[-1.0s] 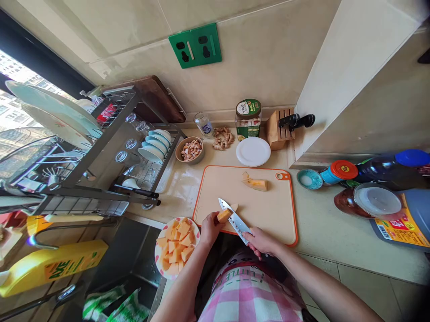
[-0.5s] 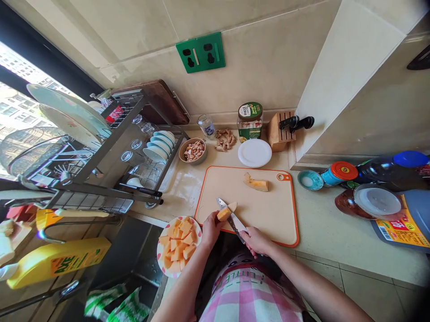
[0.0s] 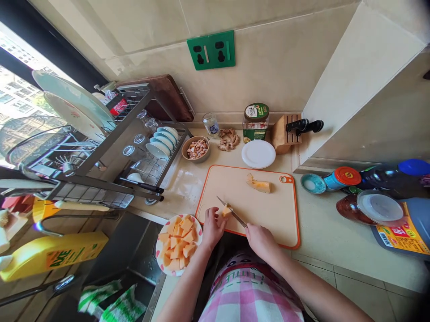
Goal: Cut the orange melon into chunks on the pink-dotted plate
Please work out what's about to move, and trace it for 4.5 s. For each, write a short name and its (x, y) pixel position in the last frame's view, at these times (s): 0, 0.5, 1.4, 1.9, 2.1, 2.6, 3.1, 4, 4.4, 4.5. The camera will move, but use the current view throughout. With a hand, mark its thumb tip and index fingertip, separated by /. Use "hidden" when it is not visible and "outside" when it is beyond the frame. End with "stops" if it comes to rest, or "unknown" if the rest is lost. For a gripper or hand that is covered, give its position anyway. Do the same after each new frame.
kitchen knife with black handle: (239, 219) (238, 224) (238, 221) (237, 220) (237, 219) (238, 217) (235, 224) (198, 247) stops
short orange melon wedge: (226, 211) (223, 211) (227, 208) (225, 208) (225, 209) (224, 210) (210, 218) (165, 242) (161, 243) (160, 243)
left hand: (225, 219)/(219, 211) (224, 217)/(226, 211) (226, 215)/(229, 213) (226, 215)/(226, 206) (226, 214)/(226, 206) (223, 216)/(223, 207) (214, 219)/(207, 215) (170, 241)/(166, 242) unknown
right hand: (247, 228)/(247, 233) (247, 232)/(245, 237) (248, 231)/(248, 238) (247, 229)/(246, 234) (246, 229)/(246, 234) (245, 224)/(246, 233) (239, 232)/(245, 239) (203, 255)/(209, 260) stops

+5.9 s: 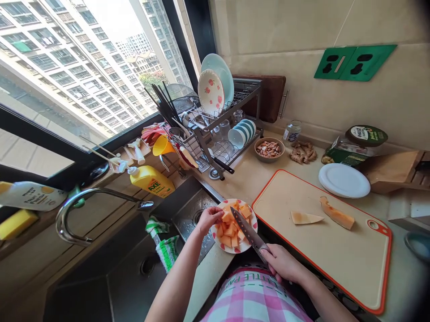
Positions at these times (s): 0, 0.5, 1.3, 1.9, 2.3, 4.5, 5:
kitchen knife with black handle: (254, 238) (253, 237) (263, 243) (265, 247) (257, 246) hidden outside
thin pale strip of melon rind: (306, 218) (306, 218) (306, 218) (306, 218) (306, 218) outside hidden
left hand: (226, 212)/(223, 213) (224, 209)/(220, 213) (208, 210)/(210, 203) (224, 221)/(228, 203) (224, 230)/(228, 222) outside unknown
right hand: (259, 249)/(267, 259) (257, 248)/(264, 258) (264, 252)/(271, 263) (265, 258)/(273, 271) (260, 256)/(270, 270) unknown

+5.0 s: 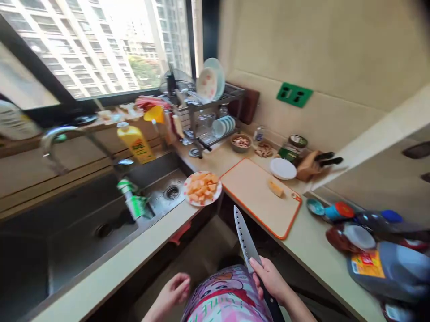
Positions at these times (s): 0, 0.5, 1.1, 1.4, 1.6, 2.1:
kitchen knife with black handle: (249, 250) (314, 231) (299, 201) (290, 200) (283, 198) (262, 187)
curved orange melon slice: (276, 189) (276, 187) (275, 189) (270, 188) (258, 192) (256, 193)
right hand: (248, 256)/(252, 268) (316, 242)/(316, 255) (308, 212)/(302, 214) (302, 211)/(297, 213) (292, 209)/(288, 212) (269, 196)/(267, 197)

